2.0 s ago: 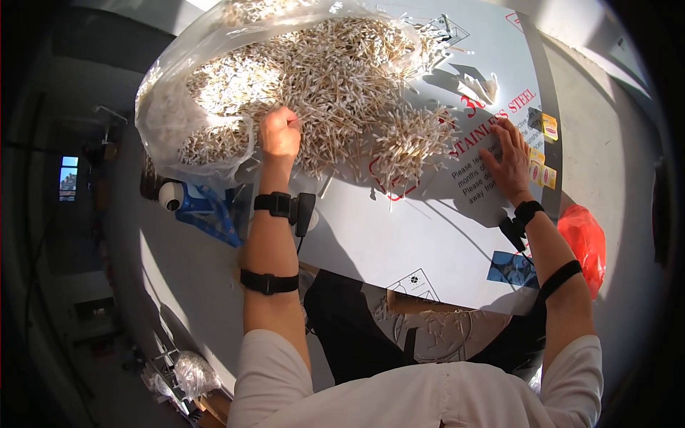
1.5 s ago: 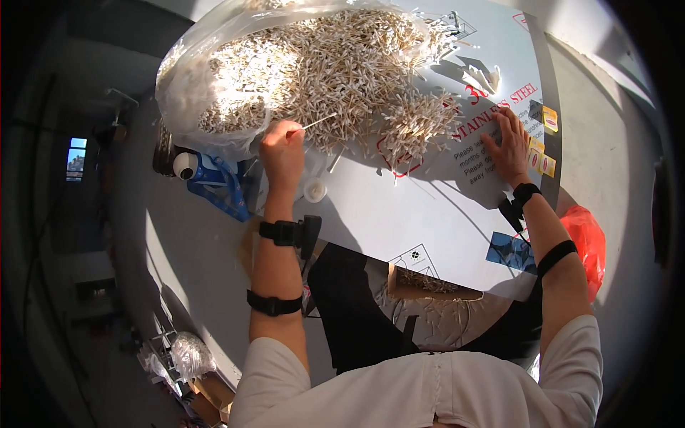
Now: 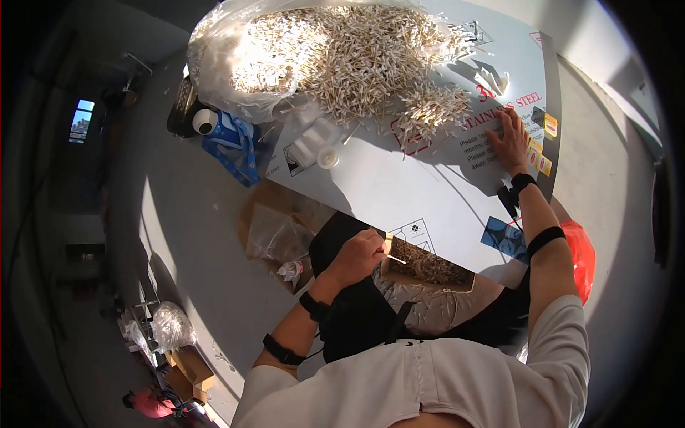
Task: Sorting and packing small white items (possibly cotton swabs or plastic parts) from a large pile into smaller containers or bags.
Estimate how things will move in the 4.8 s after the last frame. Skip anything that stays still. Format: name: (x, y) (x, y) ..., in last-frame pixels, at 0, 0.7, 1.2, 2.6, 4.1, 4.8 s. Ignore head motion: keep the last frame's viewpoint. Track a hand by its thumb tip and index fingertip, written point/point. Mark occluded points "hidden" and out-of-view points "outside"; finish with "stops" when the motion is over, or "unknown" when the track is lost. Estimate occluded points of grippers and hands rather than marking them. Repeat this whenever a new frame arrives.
handful of cotton swabs: hidden hidden (288, 38) (313, 25) (357, 50) (404, 78)
left hand: (382, 254)/(382, 249) (336, 78)/(336, 75) (323, 49)/(294, 27) (320, 31)/(314, 21) (360, 72)/(351, 37) (396, 93)/(399, 65)

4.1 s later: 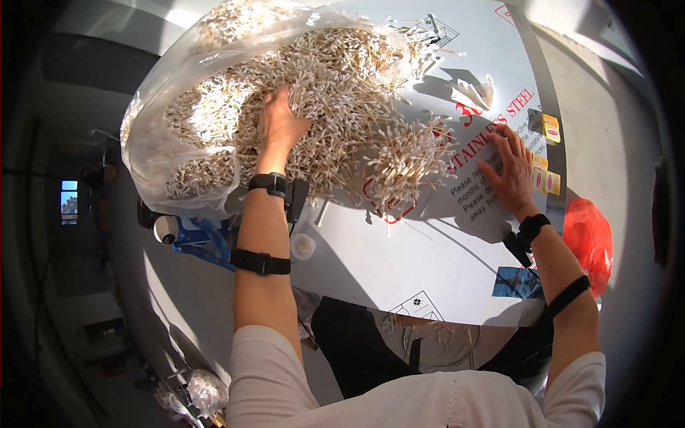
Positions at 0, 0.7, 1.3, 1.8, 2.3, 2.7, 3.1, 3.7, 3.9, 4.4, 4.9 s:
handful of cotton swabs: (300, 98) (363, 128) hidden hidden hidden hidden hidden hidden hidden hidden hidden
handful of cotton swabs: hidden hidden hidden (253, 84) (280, 92) hidden hidden hidden hidden hidden hidden
handful of cotton swabs: hidden hidden hidden hidden hidden (243, 94) (284, 105) hidden hidden hidden hidden
handful of cotton swabs: hidden hidden hidden hidden hidden hidden hidden hidden hidden (251, 103) (382, 121)
left hand: (310, 124)/(288, 83) (358, 149)/(352, 111) (321, 90)/(291, 82) (260, 83)/(256, 79) (294, 97)/(278, 87) (252, 87)/(244, 87) (302, 110)/(275, 96) (254, 96)/(257, 95) (274, 98)/(265, 98) (265, 108)/(259, 91) (374, 134)/(366, 105)

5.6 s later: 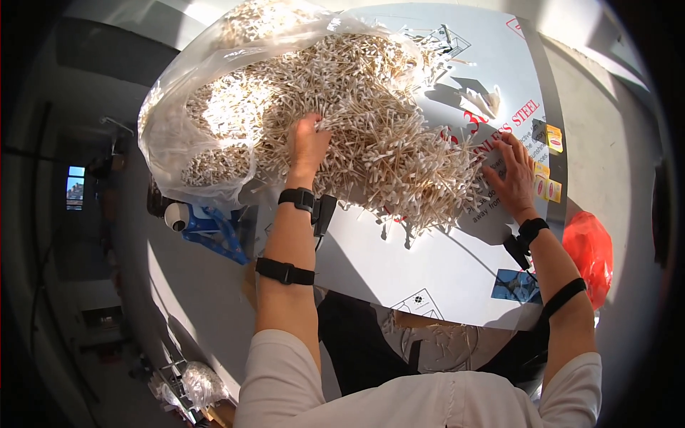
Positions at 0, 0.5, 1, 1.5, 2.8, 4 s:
handful of cotton swabs: hidden hidden (297, 92) (345, 97) hidden hidden
black smartphone: hidden hidden hidden hidden (164, 350) (203, 194)
left hand: (327, 131)/(321, 116) (333, 136)/(308, 101) (303, 105)/(298, 93) (346, 104)/(341, 97) (271, 380)/(252, 346) (207, 210)/(201, 210)

